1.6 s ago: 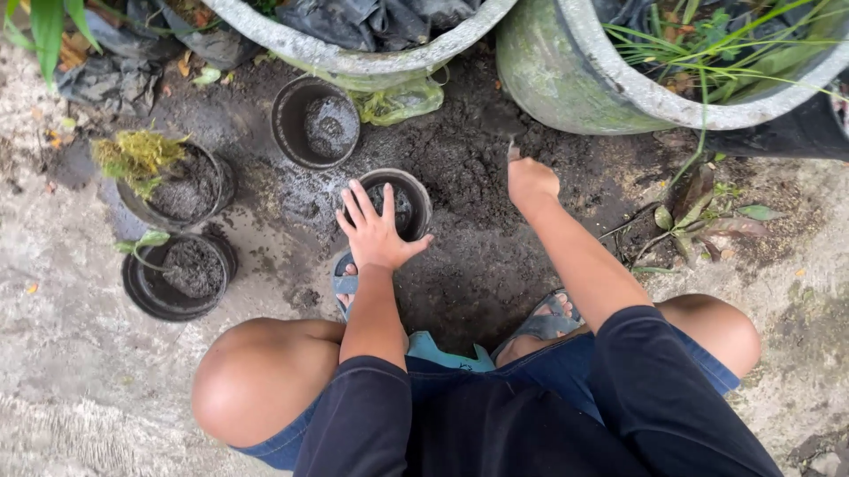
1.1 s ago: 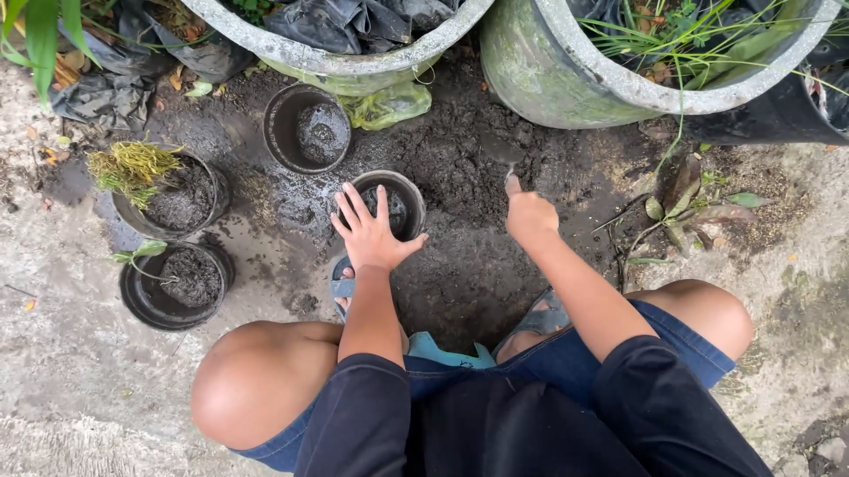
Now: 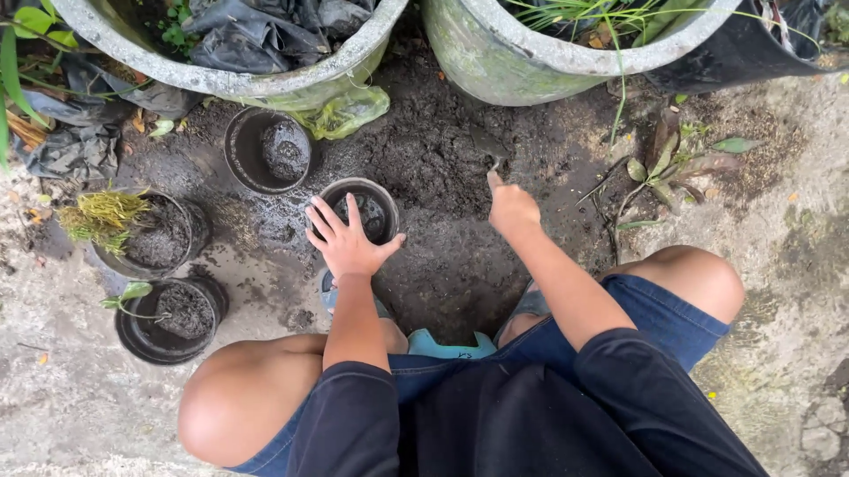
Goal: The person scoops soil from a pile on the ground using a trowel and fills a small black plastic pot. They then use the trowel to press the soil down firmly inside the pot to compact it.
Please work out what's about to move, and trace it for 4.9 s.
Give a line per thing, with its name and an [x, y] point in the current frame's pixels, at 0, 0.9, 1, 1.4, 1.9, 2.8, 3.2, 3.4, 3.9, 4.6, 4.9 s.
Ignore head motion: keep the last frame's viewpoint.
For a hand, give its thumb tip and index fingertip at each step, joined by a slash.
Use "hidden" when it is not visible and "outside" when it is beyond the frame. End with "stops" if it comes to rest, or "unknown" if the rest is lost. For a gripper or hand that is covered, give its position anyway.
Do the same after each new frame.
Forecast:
small metal hand trowel: [494, 167] [518, 168] [523, 176] [517, 139] [514, 165] [399, 185] [392, 209] [417, 213] [367, 181] [448, 145] [446, 111]
small black plastic pot: [359, 216] [359, 213] [359, 213] [363, 213] [363, 214] [328, 222] [324, 222] [324, 219] [326, 219] [334, 208] [334, 209]
left hand: [401, 238]/[347, 195] [399, 237]/[345, 192] [401, 235]/[345, 193] [402, 236]/[347, 193] [406, 238]/[349, 194] [379, 233]/[306, 209] [378, 233]/[306, 209] [377, 234]/[307, 204] [378, 235]/[310, 205] [384, 226]/[319, 192] [386, 225]/[323, 193]
right hand: [497, 210]/[493, 181] [525, 207]/[518, 179] [532, 213]/[525, 184] [533, 180]/[518, 151] [517, 206]/[511, 173] [422, 221]/[433, 198] [397, 223]/[405, 209] [434, 230]/[446, 220] [379, 200]/[398, 192] [464, 189]/[475, 175] [442, 129]/[449, 113]

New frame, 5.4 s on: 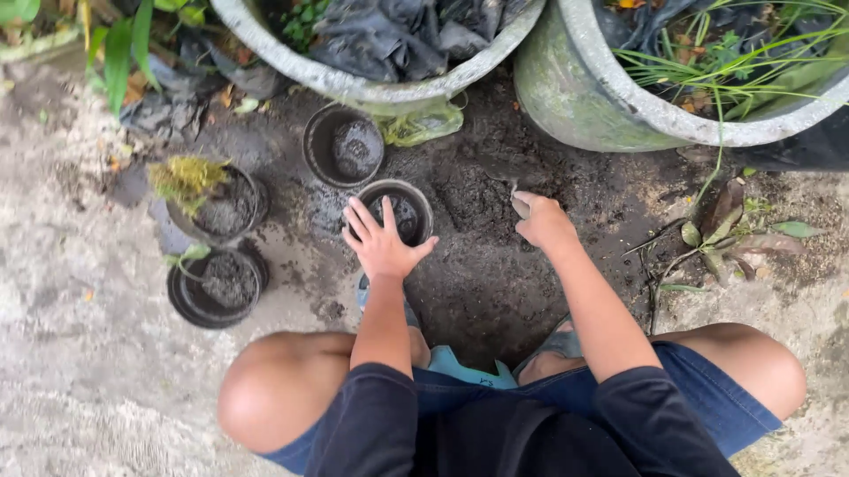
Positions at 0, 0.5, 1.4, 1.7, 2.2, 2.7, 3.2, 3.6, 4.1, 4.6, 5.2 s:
small metal hand trowel: [513, 189] [533, 159] [532, 207] [571, 227] [584, 237] [564, 221] [544, 224] [540, 220] [589, 227] [550, 228] [560, 208]
left hand: [434, 240]/[383, 197] [436, 238]/[382, 197] [434, 238]/[380, 196] [440, 225]/[376, 192] [550, 255]/[526, 212] [515, 275]/[506, 236] [551, 235]/[538, 186] [536, 217]/[524, 177] [549, 199]/[548, 169] [540, 203]/[530, 172] [550, 215]/[539, 183]
right hand: [520, 227]/[516, 197] [533, 189]/[540, 166] [522, 251]/[528, 220] [567, 263]/[577, 251] [567, 262]/[581, 257] [559, 242]/[561, 225] [535, 265]/[539, 248] [531, 265]/[540, 241] [572, 261]/[583, 250] [537, 246]/[547, 238] [539, 247]/[549, 228]

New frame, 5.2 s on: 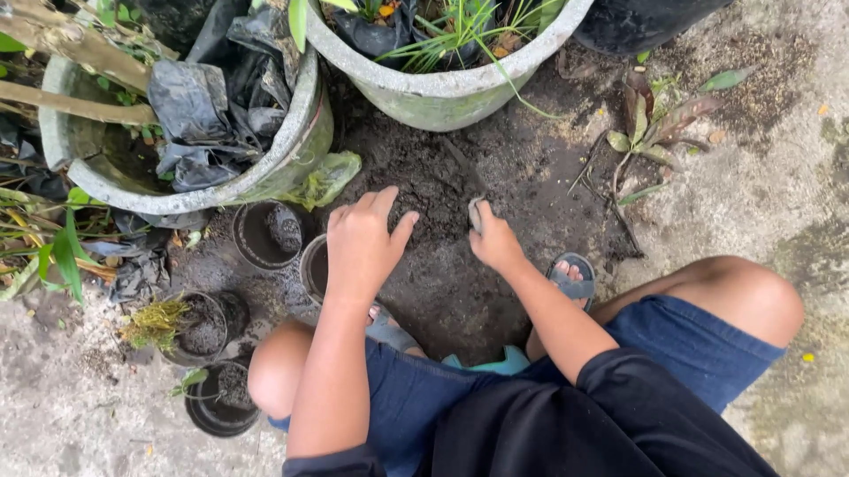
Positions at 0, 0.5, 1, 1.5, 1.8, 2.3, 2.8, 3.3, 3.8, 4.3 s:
small metal hand trowel: [472, 189] [478, 191] [488, 211] [520, 172] [507, 157] [467, 166] [485, 192] [482, 169] [459, 171] [492, 198]
left hand: [414, 214]/[396, 191] [402, 219]/[383, 197] [416, 220]/[398, 196] [410, 194]/[403, 196] [392, 219]/[384, 206] [386, 216]/[372, 201] [377, 209]/[358, 194] [326, 166]/[312, 158] [314, 188]/[299, 180] [334, 188]/[321, 179]
right hand: [471, 233]/[475, 210] [477, 234]/[485, 210] [488, 242]/[494, 221] [527, 192]/[532, 191] [510, 177]/[516, 171] [469, 170]/[473, 170] [491, 205]/[495, 203] [486, 188]/[490, 174] [476, 194]/[475, 185] [511, 223]/[513, 212]

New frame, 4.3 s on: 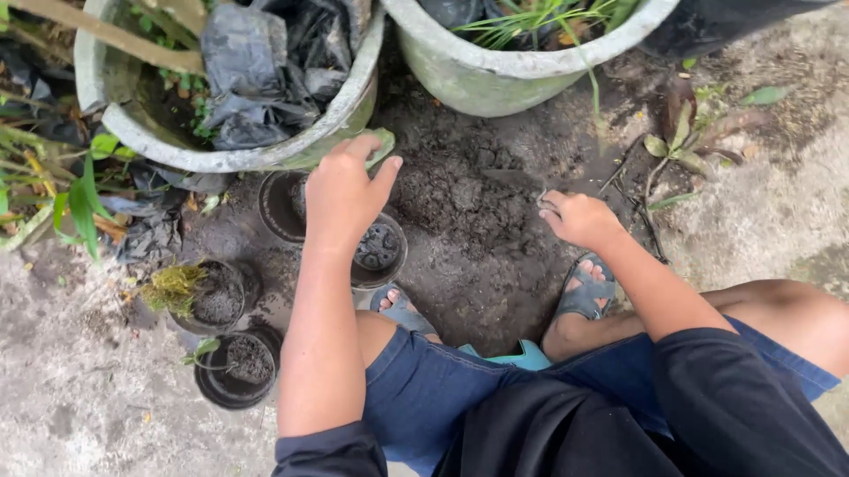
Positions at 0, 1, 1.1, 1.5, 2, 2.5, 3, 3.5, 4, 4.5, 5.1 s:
small metal hand trowel: [528, 187] [506, 209] [506, 208] [518, 199] [519, 201] [536, 197] [529, 214] [524, 203] [597, 191] [544, 215] [539, 189]
small black plastic pot: [371, 250] [371, 250] [371, 250] [376, 247] [414, 255] [423, 250] [420, 248] [419, 245] [424, 247] [419, 247] [416, 251]
left hand: [395, 157]/[379, 146] [416, 215]/[397, 198] [406, 223]/[381, 201] [385, 213]/[327, 222] [419, 222]/[366, 230] [466, 261]/[399, 221] [461, 261]/[398, 219] [460, 267]/[404, 215] [464, 269]/[407, 216] [462, 263]/[402, 216] [459, 269]/[399, 222]
right hand: [546, 214]/[547, 203] [514, 212]/[509, 213] [513, 211]/[510, 213] [527, 231]/[534, 218] [539, 221]/[541, 220] [554, 212]/[556, 213] [541, 229]/[544, 235] [538, 220]/[549, 222] [582, 219]/[597, 216] [543, 238]/[554, 221] [535, 230]/[545, 213]

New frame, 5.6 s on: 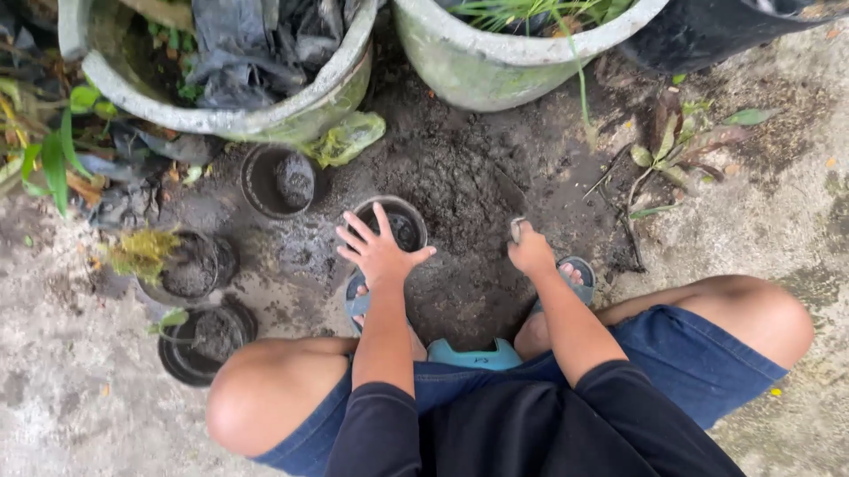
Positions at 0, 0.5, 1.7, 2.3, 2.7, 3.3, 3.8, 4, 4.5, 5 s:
small metal hand trowel: [513, 205] [537, 194] [508, 188] [514, 145] [491, 149] [472, 129] [467, 158] [487, 167] [385, 167] [432, 177]
small black plastic pot: [390, 232] [390, 231] [386, 229] [357, 230] [359, 233] [363, 231] stops
left hand: [433, 251]/[373, 205] [435, 246]/[374, 206] [424, 256]/[372, 202] [400, 245]/[338, 208] [401, 246]/[339, 209] [406, 246]/[344, 209] stops
right hand: [511, 243]/[519, 230] [522, 226]/[533, 215] [499, 222]/[510, 206] [520, 163]/[526, 155] [502, 170]/[506, 168] [478, 150]/[479, 133] [509, 184]/[490, 170] [528, 195]/[516, 178] [412, 171]/[403, 156] [457, 197]/[459, 184]

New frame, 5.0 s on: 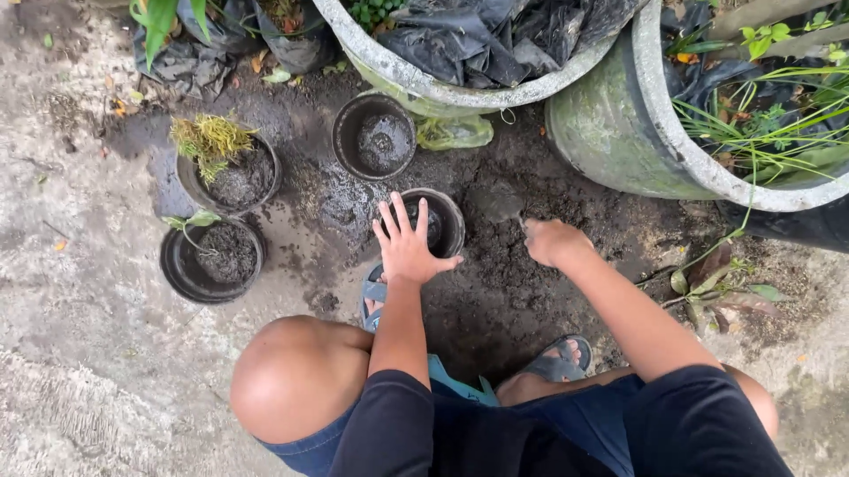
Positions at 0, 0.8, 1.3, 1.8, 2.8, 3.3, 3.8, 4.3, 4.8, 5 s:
small metal hand trowel: [509, 211] [551, 257] [539, 264] [555, 248] [538, 173] [515, 169] [515, 201] [545, 255] [487, 225] [485, 238]
small black plastic pot: [427, 225] [422, 224] [419, 216] [418, 214] [420, 214] [423, 215] [427, 214] [422, 219] [406, 224] [409, 223]
left hand: [458, 262]/[421, 199] [454, 260]/[415, 197] [460, 241]/[408, 190] [455, 242]/[403, 186] [455, 230]/[405, 191] [454, 227]/[408, 193] [457, 225]/[413, 192] [453, 259]/[413, 191] [451, 242]/[387, 198] [455, 243]/[393, 194]
right hand: [527, 243]/[527, 229] [557, 294]/[565, 281] [524, 292]/[538, 284] [535, 282]/[549, 277] [544, 197]/[544, 186] [520, 190]/[519, 178] [534, 233]/[527, 220] [549, 290]/[552, 267] [487, 252]/[486, 244] [491, 258]/[488, 255]

